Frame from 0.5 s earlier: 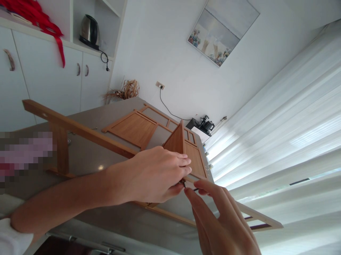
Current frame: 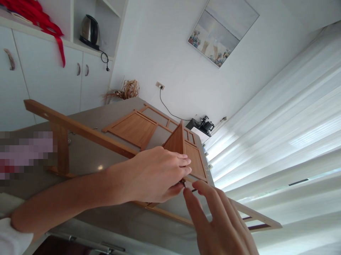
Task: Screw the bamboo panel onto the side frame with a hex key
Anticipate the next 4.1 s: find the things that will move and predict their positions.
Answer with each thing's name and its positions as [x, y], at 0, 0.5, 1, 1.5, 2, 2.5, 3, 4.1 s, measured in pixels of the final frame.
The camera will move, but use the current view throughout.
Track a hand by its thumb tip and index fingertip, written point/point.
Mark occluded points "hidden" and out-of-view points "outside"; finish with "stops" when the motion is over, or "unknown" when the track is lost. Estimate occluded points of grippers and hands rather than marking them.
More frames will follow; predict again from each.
right hand: [200, 203]/[186, 194] [199, 203]/[186, 192] [194, 199]/[188, 190] [194, 196]/[189, 189] [193, 196]/[189, 192] [193, 196]/[190, 194] [193, 196]/[189, 191] [206, 208]/[185, 189]

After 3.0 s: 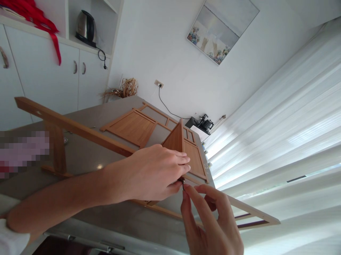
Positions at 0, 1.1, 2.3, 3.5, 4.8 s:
right hand: [192, 193]/[188, 189] [205, 205]/[185, 187] [194, 196]/[189, 188] [193, 195]/[190, 189] [201, 202]/[186, 186]

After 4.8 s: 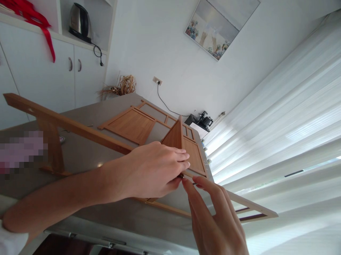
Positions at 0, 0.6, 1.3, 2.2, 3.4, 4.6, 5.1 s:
right hand: [201, 199]/[185, 183] [188, 189]/[187, 183] [191, 191]/[186, 184] [195, 197]/[184, 184] [196, 196]/[187, 184] [196, 203]/[182, 187] [201, 203]/[184, 187]

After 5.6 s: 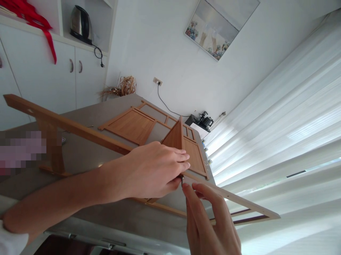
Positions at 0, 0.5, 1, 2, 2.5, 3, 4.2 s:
left hand: [184, 177]/[188, 167] [183, 176]/[188, 167] [184, 177]/[186, 168] [183, 177]/[188, 167] [183, 177]/[188, 167] [184, 179]/[188, 166] [178, 173]/[190, 164]
right hand: [195, 195]/[185, 187] [199, 202]/[183, 187] [189, 203]/[178, 189] [201, 203]/[183, 186] [197, 205]/[183, 189] [193, 204]/[178, 187] [195, 194]/[186, 185]

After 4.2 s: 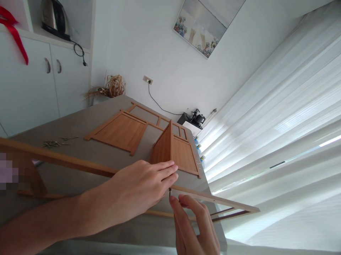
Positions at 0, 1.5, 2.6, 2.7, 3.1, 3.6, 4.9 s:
left hand: [165, 187]/[177, 177] [172, 186]/[179, 173] stops
right hand: [180, 209]/[172, 201] [177, 205]/[174, 199] [177, 204]/[175, 195] [177, 204]/[175, 196] [175, 204]/[174, 197] [176, 206]/[175, 199] [178, 208]/[170, 197]

